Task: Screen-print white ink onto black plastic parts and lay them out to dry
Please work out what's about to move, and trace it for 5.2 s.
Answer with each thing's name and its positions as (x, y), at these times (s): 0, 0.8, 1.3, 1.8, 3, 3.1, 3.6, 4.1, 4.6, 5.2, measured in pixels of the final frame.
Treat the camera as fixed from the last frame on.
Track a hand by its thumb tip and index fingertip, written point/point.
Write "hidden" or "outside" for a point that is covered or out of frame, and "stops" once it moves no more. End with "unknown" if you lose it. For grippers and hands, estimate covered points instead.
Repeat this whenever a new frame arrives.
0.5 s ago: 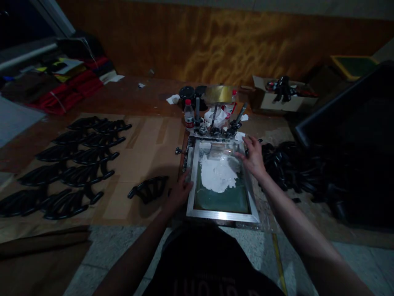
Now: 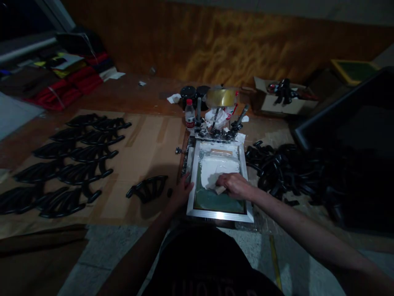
aluminium printing screen frame with yellow edge: (220, 178) (240, 165) (252, 140) (252, 140) (223, 181) (219, 180) (219, 180) (219, 180) (261, 138) (240, 136)
small ink squeegee: (217, 183) (223, 122) (223, 122) (223, 122) (223, 122) (223, 122) (214, 184) (214, 156) (224, 122) (224, 122)
black plastic handle: hidden hidden (200, 185) (124, 205) (131, 198) stops
black plastic handle: hidden hidden hidden (247, 168) hidden hidden hidden hidden (217, 180) (165, 204)
left hand: (193, 182)/(189, 174) (185, 149)/(196, 152) unknown
right hand: (223, 188)/(217, 188) (258, 138)/(255, 138) (206, 186)/(206, 184) (249, 168)/(245, 166) (251, 156)/(250, 147) (232, 154)/(235, 139) (220, 186)/(216, 187) (217, 161)/(213, 148) (227, 175)/(229, 175) (169, 204)/(167, 202)

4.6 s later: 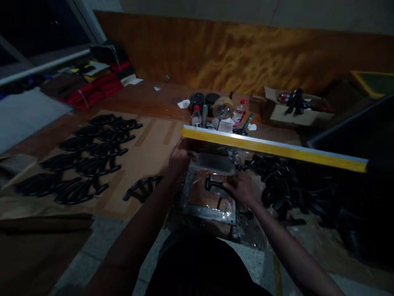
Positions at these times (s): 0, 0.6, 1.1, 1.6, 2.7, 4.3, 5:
aluminium printing screen frame with yellow edge: (259, 146) (241, 145) stops
black plastic handle: (158, 180) (158, 180) (157, 179) (153, 178) (163, 122) (160, 123) (160, 123)
black plastic handle: (150, 184) (150, 184) (151, 180) (149, 175) (159, 121) (155, 122) (155, 122)
black plastic handle: (144, 187) (144, 187) (143, 183) (143, 173) (154, 120) (150, 121) (150, 121)
black plastic handle: (139, 190) (139, 190) (132, 186) (132, 170) (146, 117) hidden (145, 121)
black plastic handle: (132, 195) (132, 195) (123, 192) (124, 171) (141, 117) hidden (140, 122)
black plastic handle: (217, 186) (163, 204) hidden hidden hidden (164, 185) (164, 185)
left hand: (189, 136)/(196, 138) (158, 198)/(164, 200) (136, 193)/(138, 196) (141, 183)/(140, 179) (161, 128)/(159, 125) (161, 178)/(156, 174) (166, 168)/(165, 164)
right hand: (227, 182)/(230, 182) (166, 204)/(165, 202) (150, 195)/(155, 188) (162, 173)/(160, 169) (174, 164)/(171, 158) (252, 162)/(253, 156) (265, 174)/(267, 168)

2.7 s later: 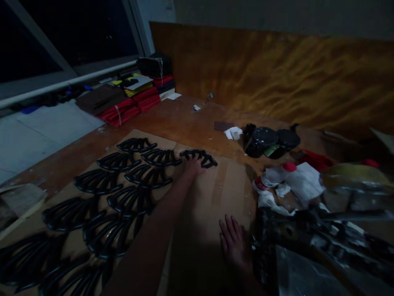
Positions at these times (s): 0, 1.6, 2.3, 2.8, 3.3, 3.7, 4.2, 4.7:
black plastic handle: (193, 155) hidden (199, 174) stops
black plastic handle: (186, 155) hidden (192, 176) stops
left hand: (205, 169)/(202, 161) outside/(205, 273) outside/(234, 280) outside outside outside outside unknown
right hand: (223, 235)/(217, 221) outside/(390, 275) outside outside unknown

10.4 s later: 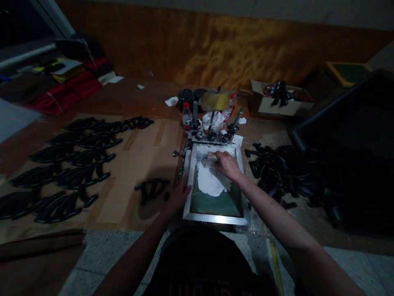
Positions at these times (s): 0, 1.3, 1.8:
aluminium printing screen frame with yellow edge: (215, 182) (252, 141) (240, 146)
small ink squeegee: (211, 160) (218, 124) (218, 124)
black plastic handle: hidden (213, 181) (183, 196)
left hand: (190, 185)/(188, 175) (180, 133)/(190, 137) (184, 195)/(181, 188)
right hand: (215, 164)/(214, 159) (232, 163)/(234, 166) (220, 176)/(220, 179)

